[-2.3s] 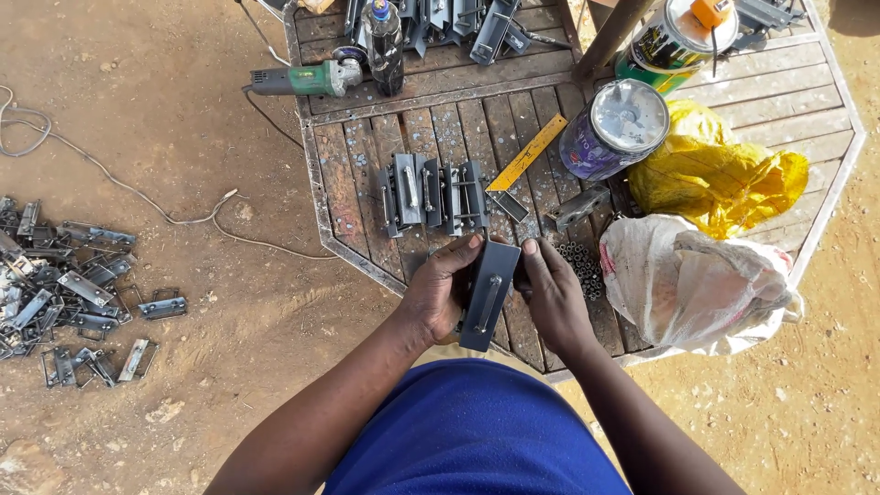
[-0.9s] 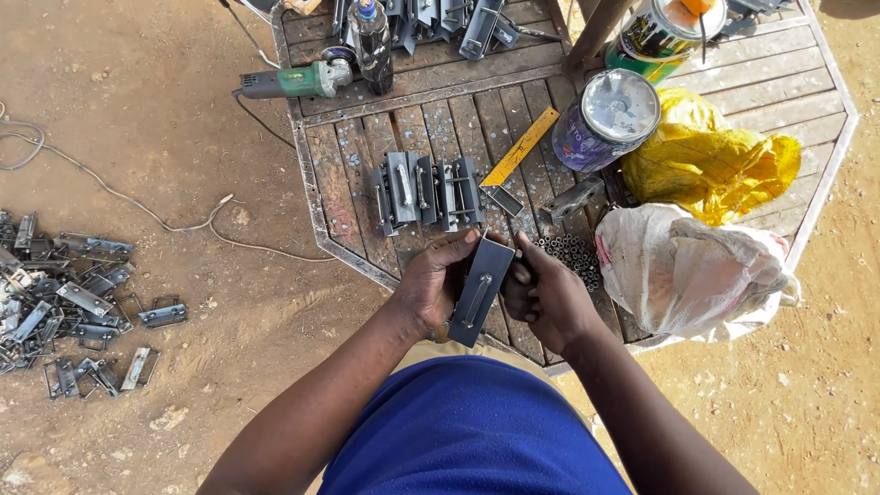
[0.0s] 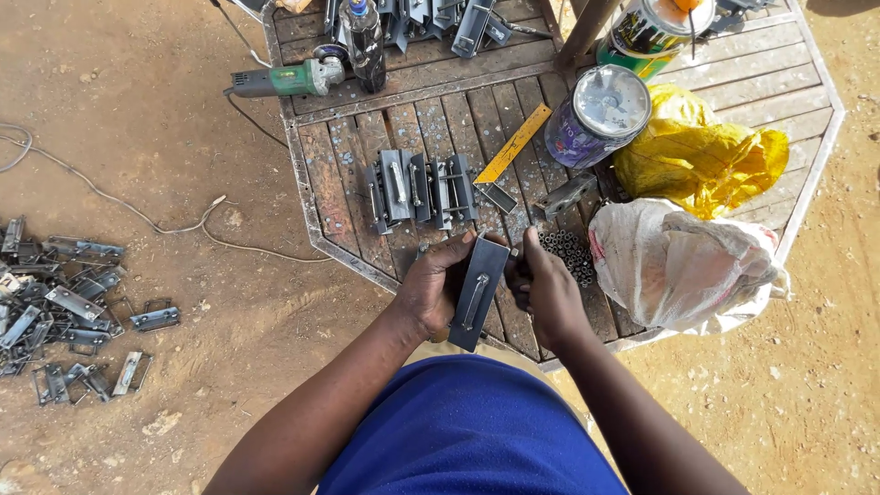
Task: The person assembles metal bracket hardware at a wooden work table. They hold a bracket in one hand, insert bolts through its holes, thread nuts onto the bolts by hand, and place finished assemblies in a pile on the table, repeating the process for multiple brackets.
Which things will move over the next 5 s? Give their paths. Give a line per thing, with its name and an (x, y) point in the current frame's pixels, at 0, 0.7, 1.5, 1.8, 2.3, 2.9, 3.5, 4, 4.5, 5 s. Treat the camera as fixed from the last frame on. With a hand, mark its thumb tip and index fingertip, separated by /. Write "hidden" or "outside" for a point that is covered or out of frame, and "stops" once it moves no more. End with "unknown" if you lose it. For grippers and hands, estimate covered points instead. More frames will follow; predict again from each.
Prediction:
dark steel bracket with bolts: (478, 293) (459, 268) (449, 264) (450, 265) (457, 263) (453, 258) (445, 265) (445, 269) (449, 273) (452, 266)
left hand: (478, 239)/(498, 238) (431, 233)/(456, 240) (443, 223)/(442, 241) (444, 226)/(444, 243) (448, 222)/(446, 232) (446, 220)/(447, 233) (442, 230)/(446, 246) (440, 233)/(450, 251) (444, 238)/(453, 253) (446, 229)/(456, 244)
right hand: (528, 231)/(514, 278) (526, 281)/(513, 261) (479, 310)/(480, 289) (478, 308)/(477, 291) (478, 286)/(485, 328) (473, 279)/(491, 328) (472, 301)/(469, 308) (467, 302)/(478, 316) (472, 302)/(477, 338) (477, 296)/(482, 326)

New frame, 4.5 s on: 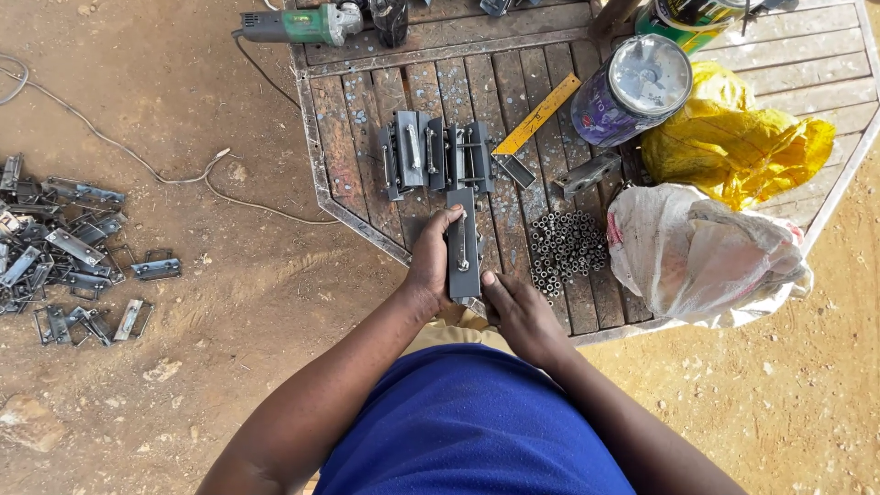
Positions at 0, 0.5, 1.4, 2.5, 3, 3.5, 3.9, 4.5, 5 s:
dark steel bracket with bolts: (462, 246) (467, 238) (503, 272) (485, 269) stops
left hand: (462, 209)/(471, 225) (467, 199)/(475, 216) (512, 247)/(508, 263) (539, 274)/(540, 262) (527, 272)/(532, 266) (534, 277)/(532, 267) (550, 289)/(545, 272) (530, 291)/(530, 283) (524, 261)/(524, 258)
right hand: (487, 278)/(490, 315) (494, 272)/(497, 303) (499, 274)/(513, 272) (547, 290)/(552, 291) (559, 279)/(562, 277) (585, 265)/(585, 264) (582, 226)/(596, 206) (568, 224)/(581, 234) (599, 213)/(597, 229)

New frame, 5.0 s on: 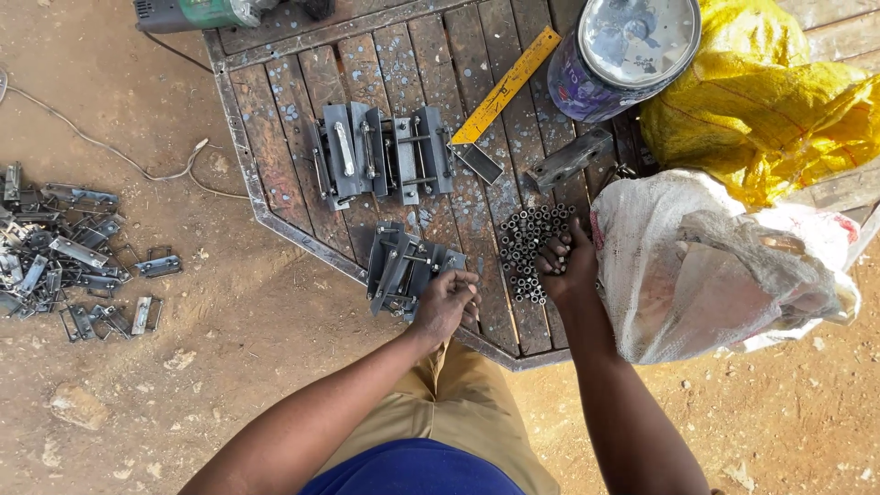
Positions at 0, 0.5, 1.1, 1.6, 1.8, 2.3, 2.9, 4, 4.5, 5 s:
dark steel bracket with bolts: (377, 150) (372, 143) (378, 150) (393, 156) (389, 161) (373, 151) (337, 193) (345, 323) (352, 322) (350, 317)
handful of steel nuts: (555, 253) (546, 280) (549, 306) (529, 294) (529, 293) (498, 289) (472, 308) (413, 341) (405, 346) (396, 352)
left hand: (475, 288)/(477, 281) (403, 163)/(385, 157) (401, 176)/(397, 168) (396, 174)/(394, 153) (391, 160)/(380, 128) (382, 150)/(374, 135) (338, 170)/(349, 167) (341, 314)/(344, 311) (351, 315)/(355, 313) (349, 300)/(352, 301)
right hand: (573, 220)/(568, 242) (550, 259)/(538, 253) (548, 283)/(531, 279) (532, 275)/(513, 266) (530, 273)/(515, 261) (492, 274)/(482, 258) (459, 288)/(451, 270) (375, 341)/(386, 311) (405, 298)/(414, 366) (407, 284)/(403, 353)

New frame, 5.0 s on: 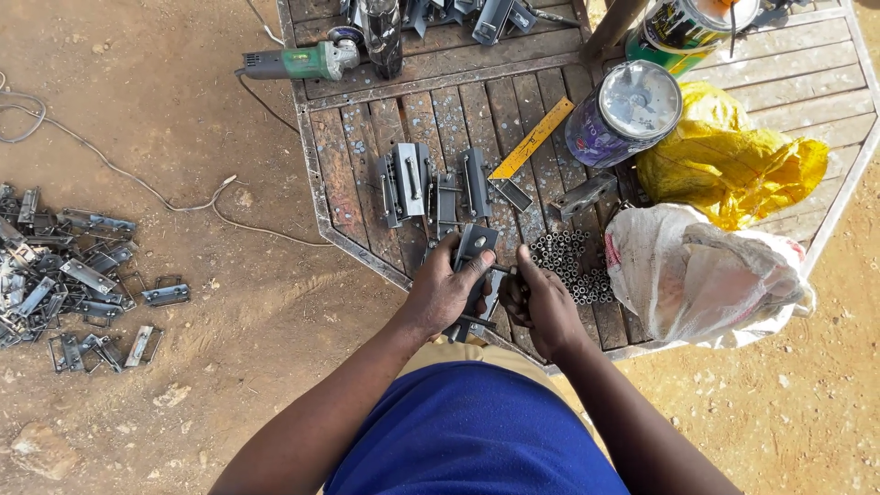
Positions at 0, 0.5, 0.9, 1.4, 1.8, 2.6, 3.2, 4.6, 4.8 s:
dark steel bracket with bolts: (469, 278) (469, 275) (464, 275) (465, 279) (462, 282) (452, 285) (452, 280) (455, 270) (454, 268)
handful of steel nuts: (522, 291) (517, 294) (513, 294) (518, 302) (521, 307) (536, 305) (520, 322) hidden hidden
left hand: (493, 249)/(486, 256) (490, 243)/(484, 252) (480, 238)/(477, 246) (486, 240)/(480, 247) (482, 245)/(477, 251) (470, 262)/(457, 246) (451, 237)/(450, 238) (463, 230)/(458, 224) (461, 230)/(457, 222)
right hand: (524, 246)/(519, 299) (523, 250)/(498, 287) (518, 247)/(499, 288) (499, 271)/(499, 278) (511, 283)/(504, 274) (536, 274)/(518, 264) (506, 302)/(491, 284) (498, 287)/(491, 313) (508, 289)/(500, 314)

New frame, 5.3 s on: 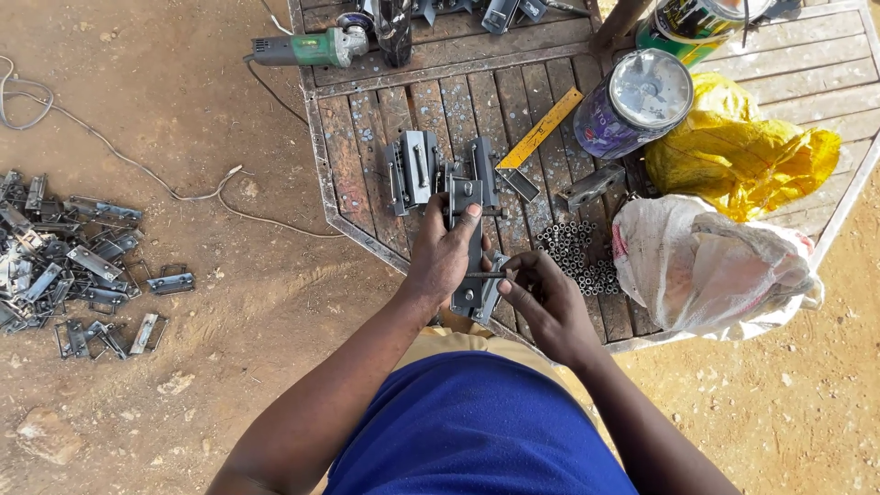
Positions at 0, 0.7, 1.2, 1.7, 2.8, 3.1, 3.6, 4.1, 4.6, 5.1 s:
dark steel bracket with bolts: (466, 245) (465, 248) (465, 247) (461, 245) (481, 293) (487, 297) (488, 294) stops
left hand: (476, 204)/(472, 200) (472, 204)/(469, 203) (471, 204)/(471, 203) (431, 187)/(471, 195) (478, 231)/(490, 243) (482, 234)/(496, 246) (485, 233)/(497, 243) (482, 224)/(496, 232) stops
right hand: (498, 286)/(504, 276) (519, 245)/(502, 279) (496, 269)/(493, 272) (517, 276)/(508, 267) (538, 247)/(528, 233) (535, 253)/(522, 235) (531, 253)/(526, 237) (533, 246)/(527, 236) (539, 246)/(524, 250) (529, 251)/(527, 237)

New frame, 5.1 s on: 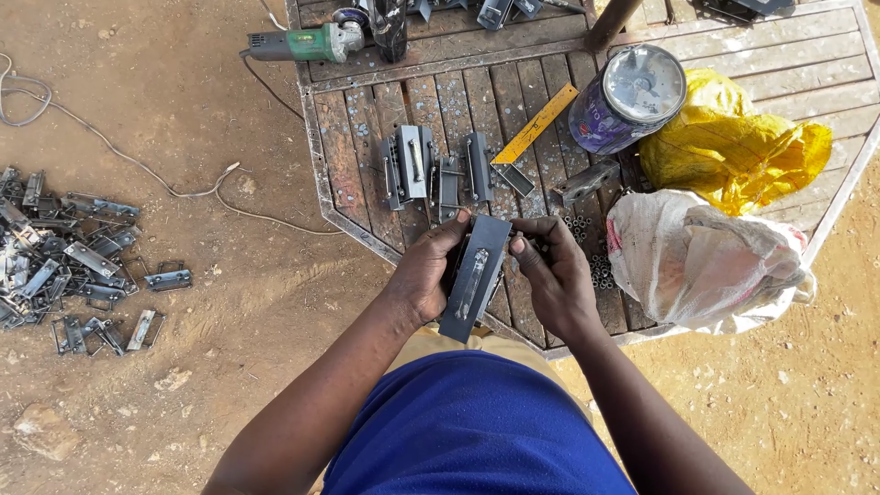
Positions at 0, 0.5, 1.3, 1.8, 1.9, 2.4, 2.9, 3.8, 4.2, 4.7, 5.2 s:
dark steel bracket with bolts: (474, 278) (481, 285) (482, 282) (483, 285) (483, 285) (485, 282) (482, 282) (483, 283) (479, 284) (481, 287) (460, 249)
left hand: (472, 212)/(488, 223) (479, 222)/(493, 230) (478, 223)/(495, 227) (482, 222)/(498, 230) (479, 221)/(496, 231) (483, 220)/(501, 230) (479, 218)/(495, 232) (483, 221)/(498, 232) (481, 222)/(496, 233) (478, 224)/(493, 233) (444, 215)/(441, 225)
right hand: (517, 240)/(515, 226) (530, 216)/(528, 275) (529, 232)/(520, 250) (525, 220)/(537, 276) (537, 215)/(539, 278) (537, 217)/(533, 270) (543, 218)/(532, 259) (532, 237)/(522, 256) (521, 237)/(518, 262) (520, 226)/(531, 269) (530, 248)/(522, 251)

